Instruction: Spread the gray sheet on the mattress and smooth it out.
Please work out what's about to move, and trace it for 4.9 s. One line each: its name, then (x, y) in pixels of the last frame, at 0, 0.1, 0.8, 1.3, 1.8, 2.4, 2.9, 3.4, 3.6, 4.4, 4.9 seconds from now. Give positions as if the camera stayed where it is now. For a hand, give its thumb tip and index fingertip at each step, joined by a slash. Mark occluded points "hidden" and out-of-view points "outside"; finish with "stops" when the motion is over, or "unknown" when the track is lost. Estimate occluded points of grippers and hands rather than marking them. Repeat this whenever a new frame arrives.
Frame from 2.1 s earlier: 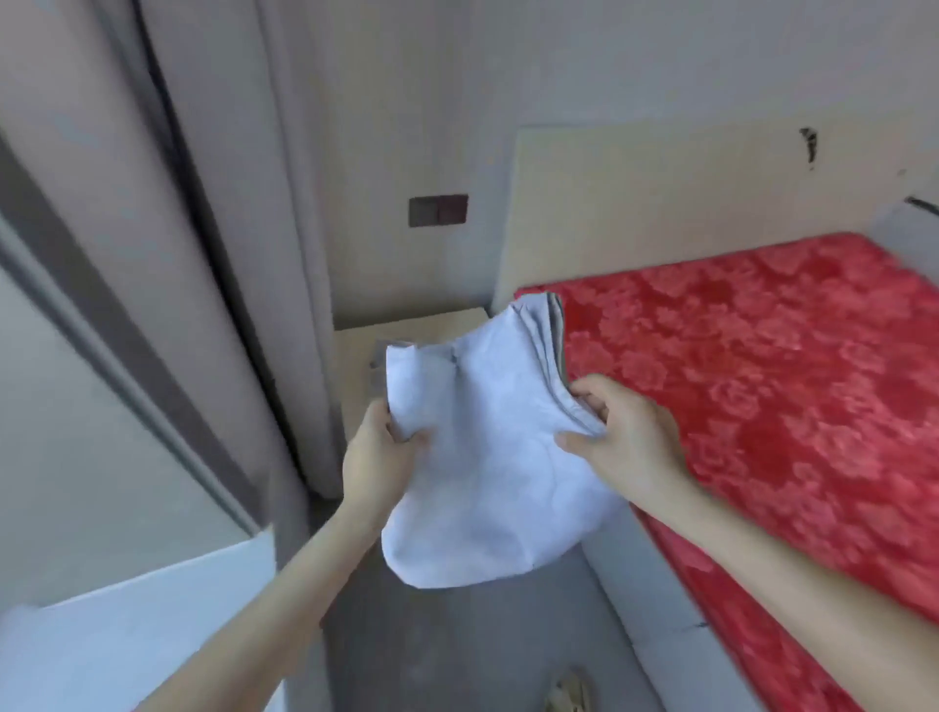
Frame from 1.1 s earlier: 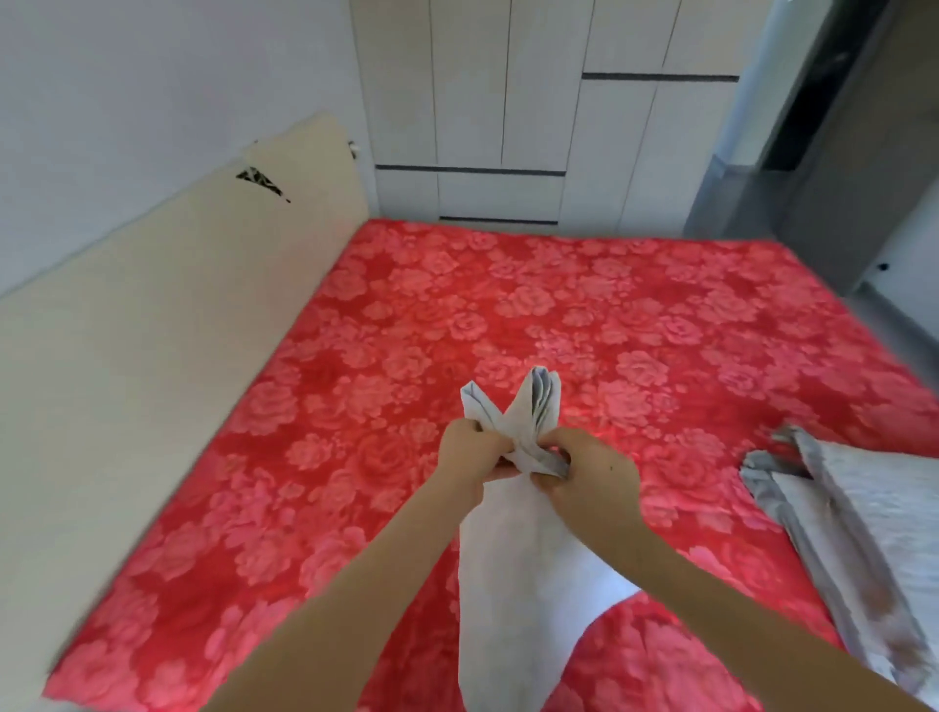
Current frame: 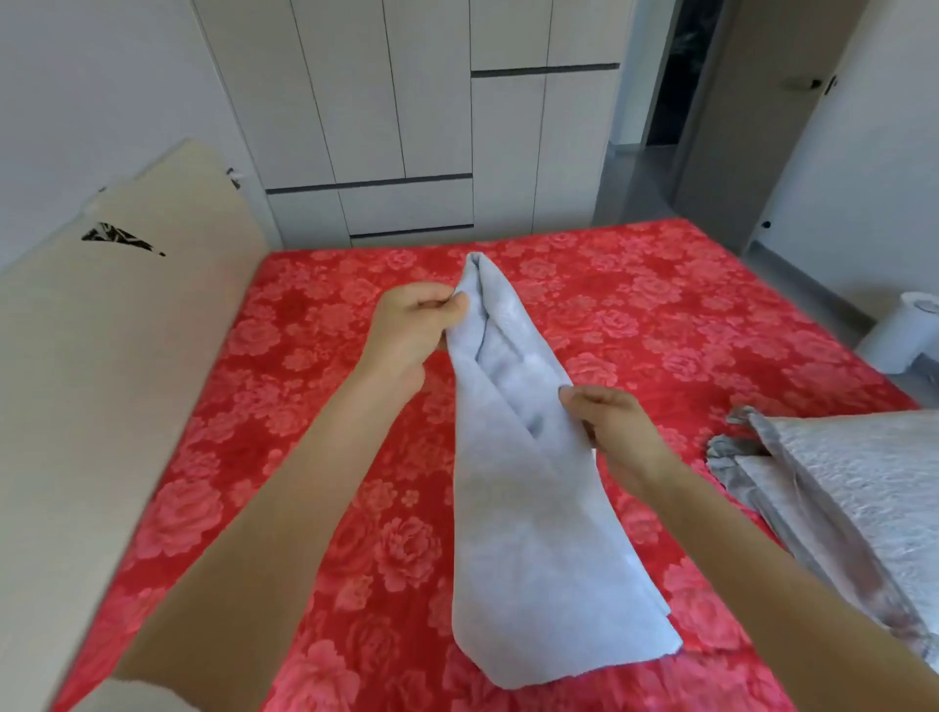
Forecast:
gray patterned sheet: (536, 506) (552, 436) (525, 435) (509, 432) (542, 578) (473, 593) (514, 50) (457, 340) (461, 399) (577, 499) (580, 526)
left hand: (460, 301)/(466, 304) (407, 251)/(418, 245) (554, 228)/(504, 263) (327, 177)/(306, 213) (528, 421)/(512, 424) (346, 383)/(352, 410) outside outside (222, 68)/(184, 129) (489, 202)/(442, 253) (504, 474)/(484, 481)
right hand: (548, 388)/(553, 414) (629, 321)/(638, 351) (551, 230)/(571, 267) (615, 313)/(662, 336) (512, 353)/(508, 356) (458, 426)/(481, 457) outside (657, 272)/(695, 286) (648, 313)/(668, 350) (536, 264)/(528, 177) (545, 156)/(561, 202)

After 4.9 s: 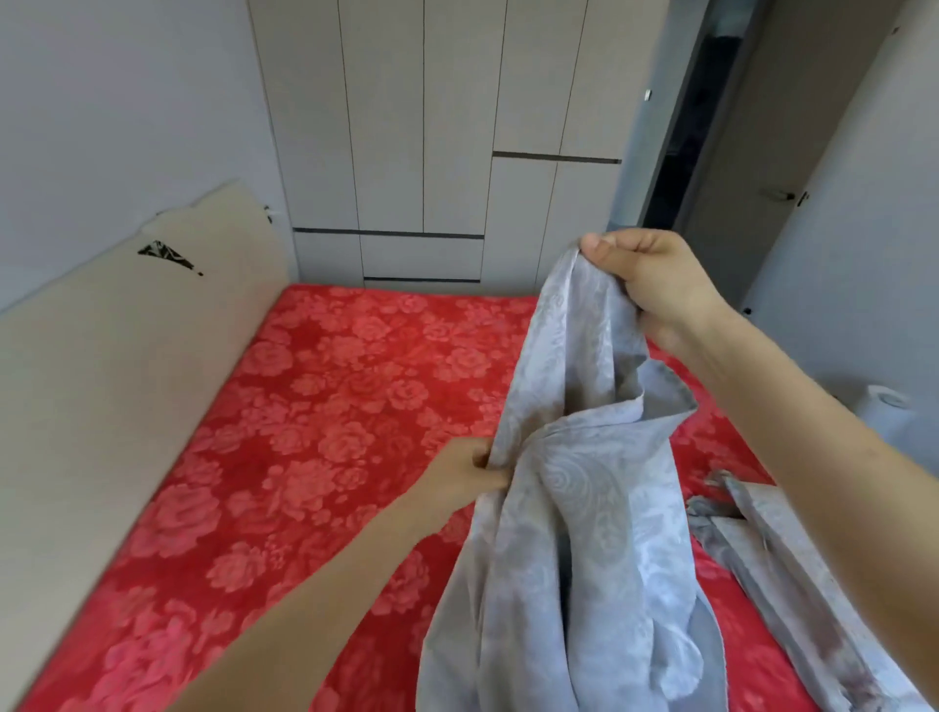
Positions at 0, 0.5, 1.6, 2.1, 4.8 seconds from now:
gray patterned sheet: (580, 514) (560, 468) (499, 447) (585, 336) (413, 451)
left hand: (517, 476)/(499, 483) (415, 331)/(391, 340) (481, 394)/(463, 400) (433, 204)/(440, 213) (352, 381)/(338, 363)
right hand: (577, 240)/(586, 270) (722, 260)/(722, 293) (544, 198)/(569, 246) outside (488, 358)/(491, 364)

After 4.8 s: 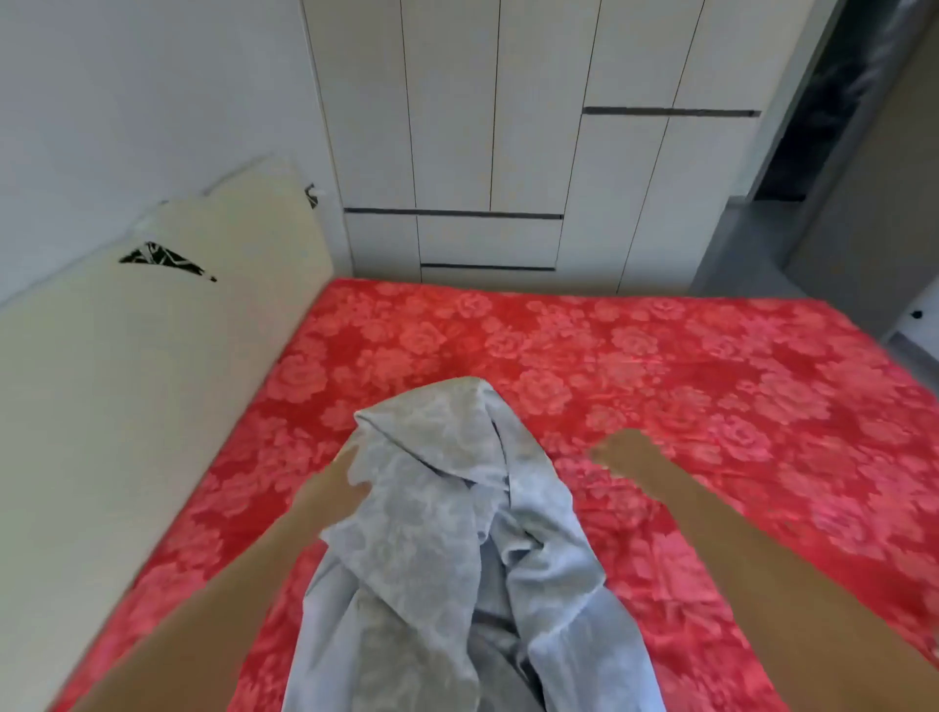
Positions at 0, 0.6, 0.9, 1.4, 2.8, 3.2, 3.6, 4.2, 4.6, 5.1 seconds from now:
gray patterned sheet: (462, 558) (475, 617) (530, 638) (593, 491) (532, 636) (518, 663) (531, 695) outside outside outside
left hand: (370, 484)/(353, 445) outside/(488, 679) (568, 706)/(524, 652) (621, 547)/(578, 545) outside outside outside outside unknown
right hand: (590, 456)/(593, 461) outside (811, 601)/(828, 653) (828, 289)/(868, 283) outside outside outside outside outside unknown

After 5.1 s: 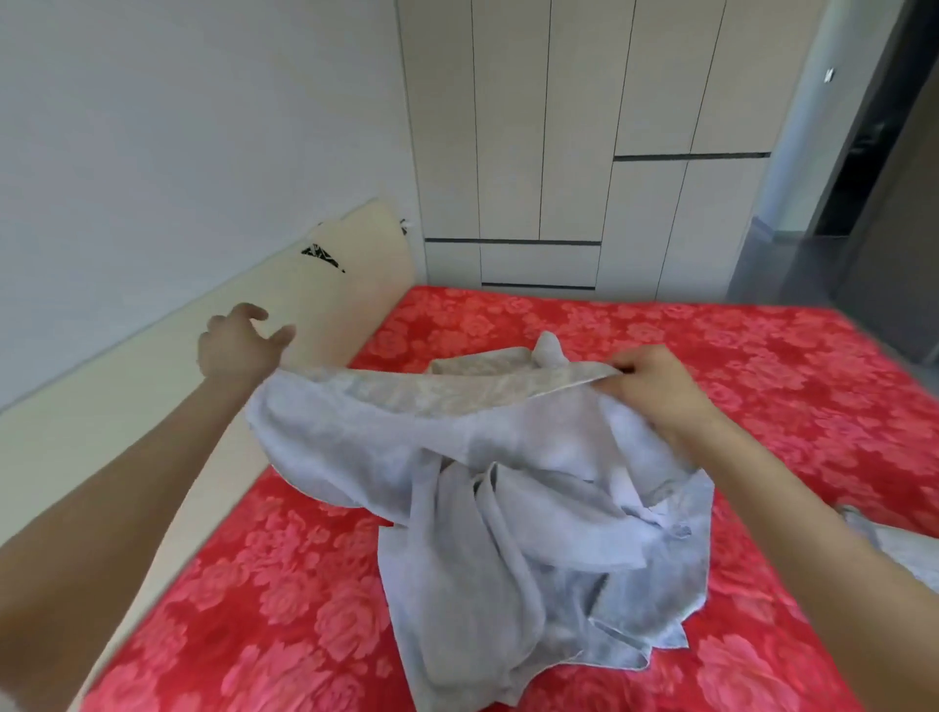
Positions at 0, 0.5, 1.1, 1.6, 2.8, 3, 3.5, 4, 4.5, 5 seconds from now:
gray patterned sheet: (514, 492) (516, 517) (459, 462) (406, 484) (387, 539) (381, 542) (352, 546) (301, 509) (461, 524) (461, 524)
left hand: (291, 327)/(270, 329) (320, 399)/(312, 436) outside (27, 509)/(41, 532) (204, 595)/(201, 590) (219, 606)/(212, 600) (141, 591)/(139, 604) (138, 636)/(143, 595) (242, 613)/(251, 576) (400, 598)/(405, 576)
right hand: (598, 383)/(614, 400) (359, 351)/(351, 344) (387, 492)/(406, 517) (282, 609)/(278, 611) (330, 484)/(329, 484) (332, 485)/(322, 482) (318, 401)/(328, 401) (304, 403)/(304, 388) (472, 506)/(481, 495) (507, 606)/(517, 619)

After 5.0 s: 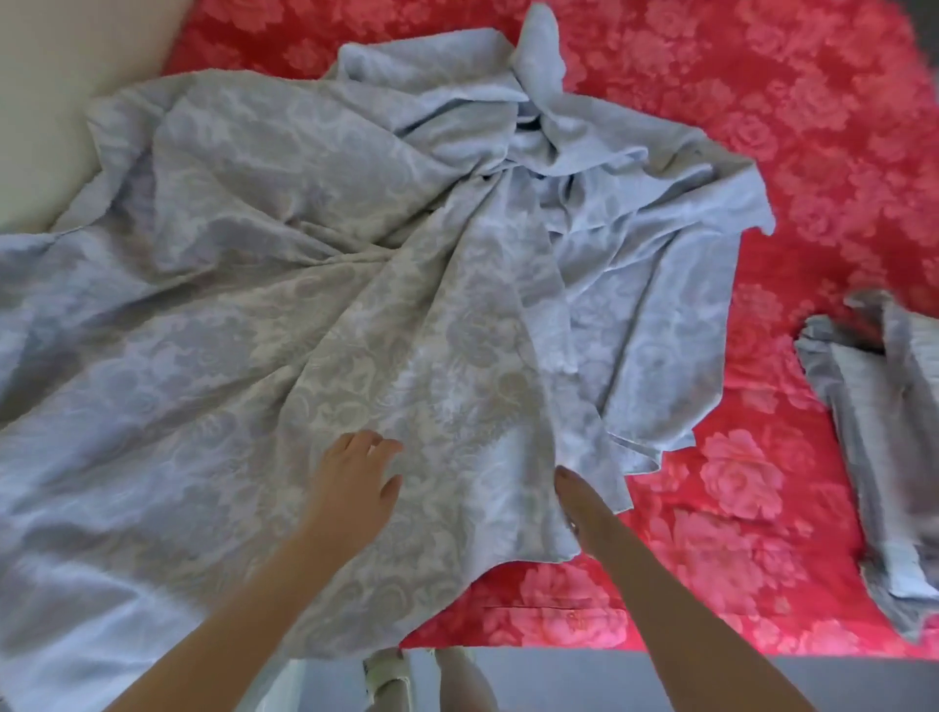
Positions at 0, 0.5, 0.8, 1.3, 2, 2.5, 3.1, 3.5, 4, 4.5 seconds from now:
gray patterned sheet: (389, 308) (389, 308) (389, 308) (389, 308) outside hidden hidden hidden outside outside
left hand: (393, 488)/(395, 457) (528, 475)/(530, 450) (602, 461)/(601, 439) (656, 451)/(654, 437) outside outside outside outside outside outside
right hand: (535, 462)/(539, 465) (641, 522)/(636, 522) (712, 499)/(710, 502) (686, 407)/(691, 371) outside outside outside outside outside outside

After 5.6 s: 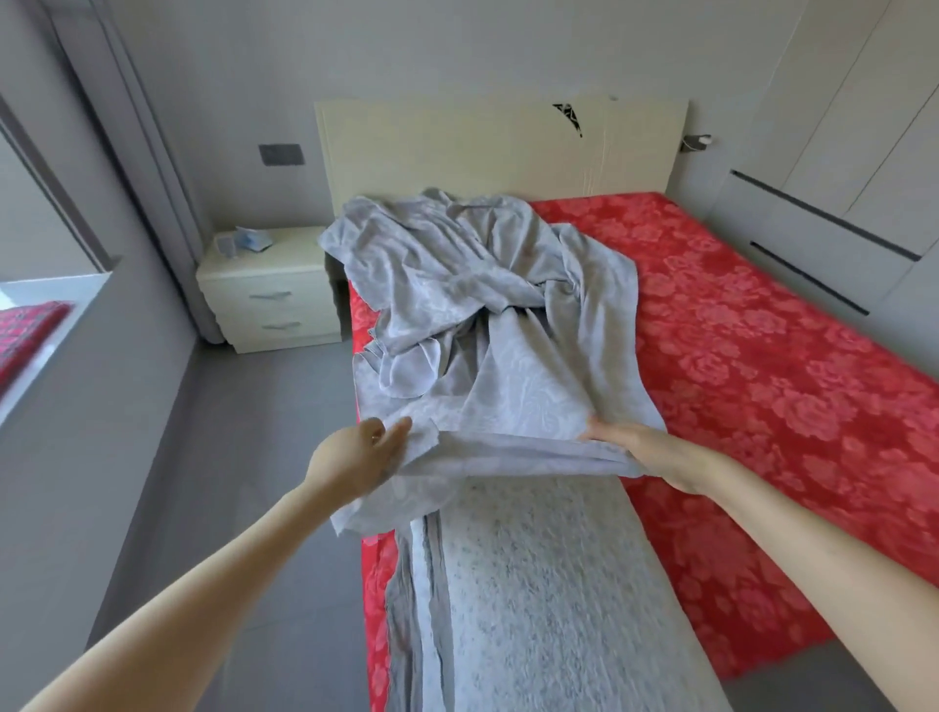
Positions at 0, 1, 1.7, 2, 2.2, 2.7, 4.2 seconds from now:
gray patterned sheet: (484, 330) (607, 371) (720, 546) (721, 619) (664, 573) (675, 485) (663, 425)
left hand: (401, 417)/(378, 450) (491, 578)/(460, 630) unknown
right hand: (577, 417)/(566, 450) (632, 566)/(676, 554) outside outside outside (890, 630)/(876, 646) (844, 508)/(837, 517)

